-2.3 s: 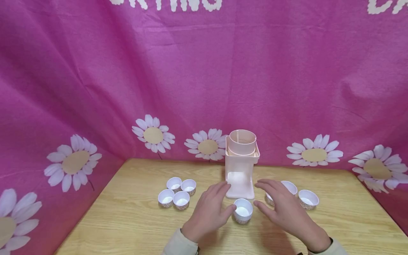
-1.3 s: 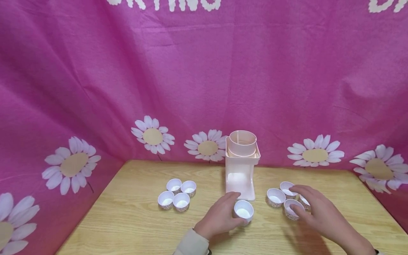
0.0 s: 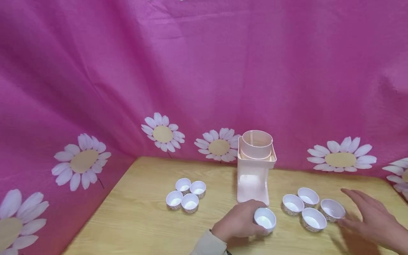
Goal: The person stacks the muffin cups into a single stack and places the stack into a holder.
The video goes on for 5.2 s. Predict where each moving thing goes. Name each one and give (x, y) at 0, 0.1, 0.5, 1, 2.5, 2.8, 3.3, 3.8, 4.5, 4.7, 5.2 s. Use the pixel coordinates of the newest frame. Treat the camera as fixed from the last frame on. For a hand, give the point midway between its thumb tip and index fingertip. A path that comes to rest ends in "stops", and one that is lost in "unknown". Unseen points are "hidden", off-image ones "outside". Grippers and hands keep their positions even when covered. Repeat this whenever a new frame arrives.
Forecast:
white patterned muffin cup: (332, 210) (332, 210) (332, 210) (332, 210) (338, 204) (333, 202) (318, 201) (306, 203) (288, 206) (281, 207) (265, 207)

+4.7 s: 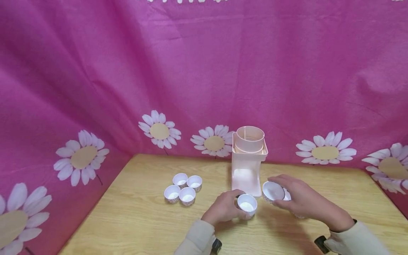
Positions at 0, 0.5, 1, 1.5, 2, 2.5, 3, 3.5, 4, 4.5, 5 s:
white patterned muffin cup: (273, 192) (259, 192) (254, 196) (249, 199) (248, 200) stops
right hand: (269, 188) (257, 189) (252, 191) (248, 195) (248, 197) (251, 195) (258, 193) (270, 189) (281, 193) (297, 196) (298, 202)

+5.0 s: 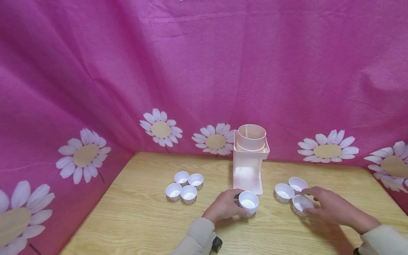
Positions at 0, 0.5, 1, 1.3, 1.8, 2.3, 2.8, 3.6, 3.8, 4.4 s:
white patterned muffin cup: (302, 206) (303, 206) (303, 206) (302, 206) (306, 199) (302, 191) (288, 189) (270, 188) (267, 189) (256, 191)
right hand: (300, 200) (297, 200) (297, 200) (296, 200) (300, 195) (297, 187) (285, 186) (268, 186) (265, 187) (256, 188)

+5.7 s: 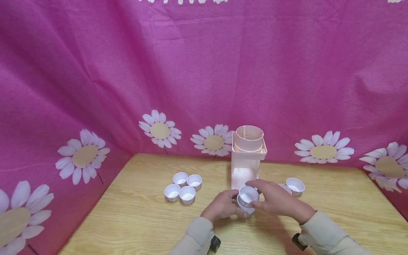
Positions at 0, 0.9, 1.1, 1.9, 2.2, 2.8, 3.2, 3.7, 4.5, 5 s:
right hand: (248, 191) (250, 192) (251, 192) (288, 184) (293, 183) (293, 182) (291, 183) (292, 183) (295, 182) (293, 178)

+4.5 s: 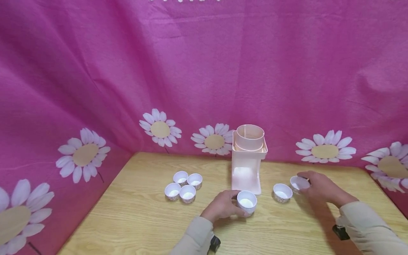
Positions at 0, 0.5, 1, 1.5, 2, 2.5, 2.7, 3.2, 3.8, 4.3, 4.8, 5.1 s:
white patterned muffin cup: (300, 184) (298, 180) (285, 178) (276, 179) (271, 181) (266, 182) (263, 182) (253, 182) (247, 187) (245, 190) (244, 193) (244, 194)
right hand: (296, 181) (294, 177) (281, 175) (273, 176) (269, 177) (264, 178) (261, 178) (252, 179) (246, 184) stops

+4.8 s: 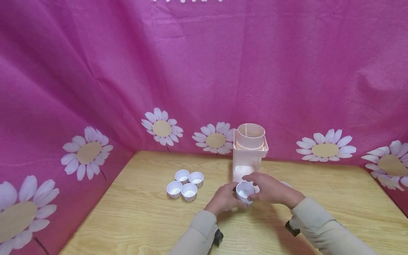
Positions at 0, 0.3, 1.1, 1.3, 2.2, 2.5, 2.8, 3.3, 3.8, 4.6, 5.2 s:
white patterned muffin cup: (282, 194) (282, 194) (282, 194) (282, 194) (282, 194) (282, 192) (281, 191) (279, 187) (271, 184) (255, 183) (248, 186)
right hand: (246, 185) (247, 183) (264, 179) (272, 179) (279, 188) (279, 188) (278, 188) (275, 183) (268, 180) (253, 179) (246, 182)

